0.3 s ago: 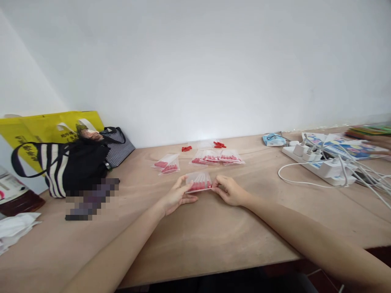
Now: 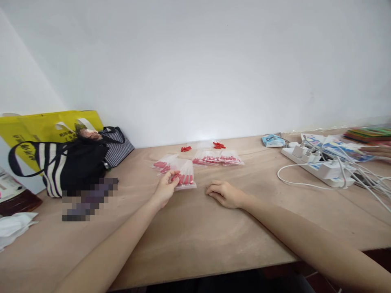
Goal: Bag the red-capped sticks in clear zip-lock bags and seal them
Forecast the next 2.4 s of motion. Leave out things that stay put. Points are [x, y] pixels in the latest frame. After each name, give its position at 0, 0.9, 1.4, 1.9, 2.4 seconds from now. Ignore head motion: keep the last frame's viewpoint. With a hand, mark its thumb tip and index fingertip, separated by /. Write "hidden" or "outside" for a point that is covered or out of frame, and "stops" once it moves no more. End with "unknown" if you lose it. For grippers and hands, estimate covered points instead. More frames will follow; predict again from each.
clear zip-lock bag of red-capped sticks: [183, 174] [188, 159] stops
clear zip-lock bag of red-capped sticks: [162, 163] [160, 163] [155, 192] [205, 183] [205, 182]
left hand: [182, 177]/[181, 173] [160, 166]/[162, 164] [150, 207]/[154, 197] [204, 193]/[208, 185] [206, 192]/[208, 185]
right hand: [211, 194]/[207, 197] [214, 193]/[209, 195] [215, 193]/[210, 194] [222, 189]/[212, 184] [220, 193]/[213, 190]

